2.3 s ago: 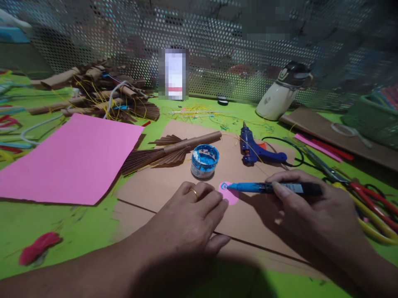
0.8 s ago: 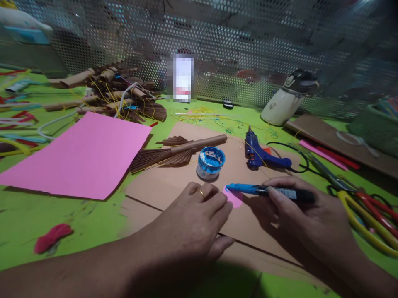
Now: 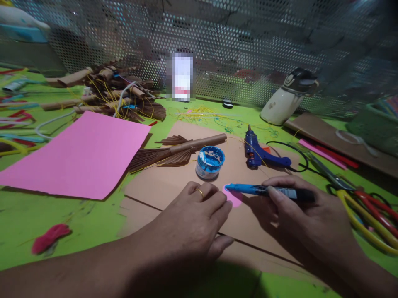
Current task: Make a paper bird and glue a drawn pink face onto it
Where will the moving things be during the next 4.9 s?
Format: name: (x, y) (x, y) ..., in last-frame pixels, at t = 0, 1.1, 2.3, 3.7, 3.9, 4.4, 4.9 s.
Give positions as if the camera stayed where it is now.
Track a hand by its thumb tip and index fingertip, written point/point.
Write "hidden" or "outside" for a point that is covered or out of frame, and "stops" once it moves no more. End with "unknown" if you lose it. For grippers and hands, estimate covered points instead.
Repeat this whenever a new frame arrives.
blue and black marker pen: (271, 191) (270, 190) (290, 189) (283, 191) (280, 190) (283, 191) (286, 194)
right hand: (269, 190)/(268, 191) (269, 188)/(268, 190) (291, 185)/(288, 190) (281, 188)/(279, 191) (281, 188)/(278, 192) (282, 190)/(279, 192) (286, 190)/(282, 194)

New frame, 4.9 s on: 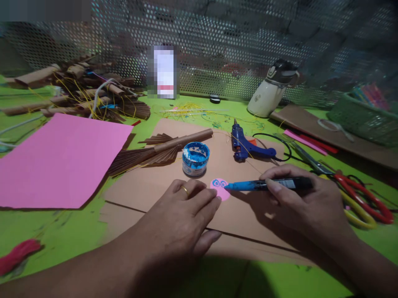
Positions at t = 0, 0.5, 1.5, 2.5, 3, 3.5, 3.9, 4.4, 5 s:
blue and black marker pen: (269, 185) (267, 180) (271, 183) (270, 181) (270, 185) (269, 185) (272, 184) (267, 178) (219, 142)
left hand: (218, 230)/(222, 202) (219, 230)/(222, 202) (220, 229)/(221, 202) (220, 231)/(221, 202) (221, 230)/(221, 201) (220, 231)/(222, 201) (219, 231)/(222, 202) (221, 233)/(224, 205) (220, 240)/(221, 209)
right hand: (269, 181)/(266, 185) (267, 180)/(265, 183) (271, 181)/(268, 185) (270, 180)/(267, 182) (269, 183)/(267, 187) (268, 182)/(265, 187) (272, 180)/(269, 185) (266, 169)/(268, 176) (213, 137)/(219, 142)

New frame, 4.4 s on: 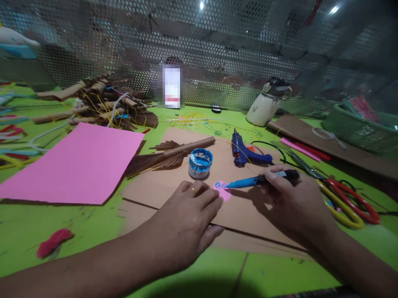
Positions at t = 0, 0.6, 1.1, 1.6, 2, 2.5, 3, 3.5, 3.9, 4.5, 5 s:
blue and black marker pen: (263, 180) (222, 148) (247, 145) (277, 178) (266, 182) (262, 182) (264, 179) (265, 182) (271, 181) (269, 190) (266, 191)
left hand: (223, 227)/(226, 203) (223, 232)/(223, 207) (223, 231)/(221, 211) (222, 227)/(224, 203) (221, 226)/(223, 200) (222, 226)/(224, 201) (221, 224)/(223, 201) (220, 224)/(223, 201) (222, 225)/(224, 202) (223, 227)/(226, 201) (223, 225)/(220, 207)
right hand: (262, 171)/(264, 178) (217, 143)/(221, 147) (246, 137)/(248, 143) (274, 171)/(272, 176) (264, 176)/(265, 182) (261, 177)/(263, 183) (263, 174)/(263, 180) (263, 176)/(264, 183) (268, 175)/(268, 181) (264, 186)/(264, 191) (260, 189)/(260, 193)

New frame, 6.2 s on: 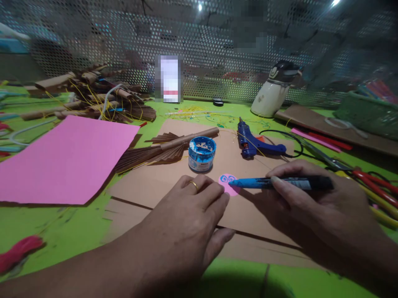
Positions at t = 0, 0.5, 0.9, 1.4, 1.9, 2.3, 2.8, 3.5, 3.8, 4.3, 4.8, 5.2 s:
blue and black marker pen: (280, 183) (283, 181) (281, 182) (283, 183) (290, 182) (283, 185) (288, 181) (287, 184) (283, 181) (286, 180) (286, 183) (283, 184)

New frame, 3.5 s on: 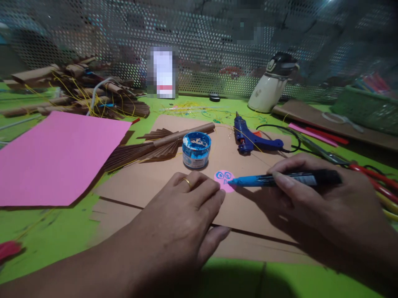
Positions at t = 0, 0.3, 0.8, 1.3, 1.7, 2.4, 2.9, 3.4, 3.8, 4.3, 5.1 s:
right hand: (272, 176)/(274, 181) (270, 174)/(271, 178) (271, 174)/(273, 177) (271, 175)/(275, 184) (269, 175)/(274, 186) (272, 174)/(274, 180) (272, 176)/(274, 178) (272, 176)/(274, 179) (275, 175)/(276, 184) (282, 179)/(281, 188) (271, 180)/(275, 189)

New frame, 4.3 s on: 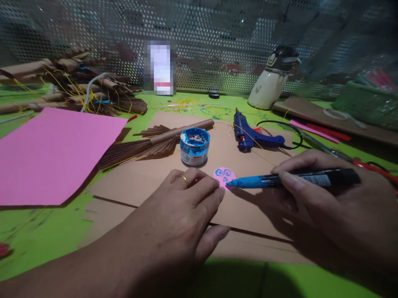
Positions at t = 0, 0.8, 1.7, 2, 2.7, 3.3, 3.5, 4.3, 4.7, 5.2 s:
blue and black marker pen: (292, 180) (288, 180) (284, 180) (283, 180) (286, 179) (304, 165) (320, 139) (210, 123) (220, 102) (292, 116)
left hand: (226, 226)/(223, 197) (226, 223)/(223, 197) (225, 223)/(222, 199) (225, 221)/(220, 200) (225, 223)/(222, 199) (227, 228)/(221, 206) (223, 232)/(224, 202) (224, 245)/(220, 213) (216, 244)/(217, 213) (213, 234)/(214, 203)
right hand: (284, 176)/(283, 186) (272, 177)/(276, 186) (271, 180)/(274, 185) (268, 178)/(272, 186) (277, 179)/(281, 187) (295, 158)/(294, 166) (326, 125)/(314, 143) (197, 122)/(202, 128) (215, 84)/(217, 108) (315, 91)/(289, 117)

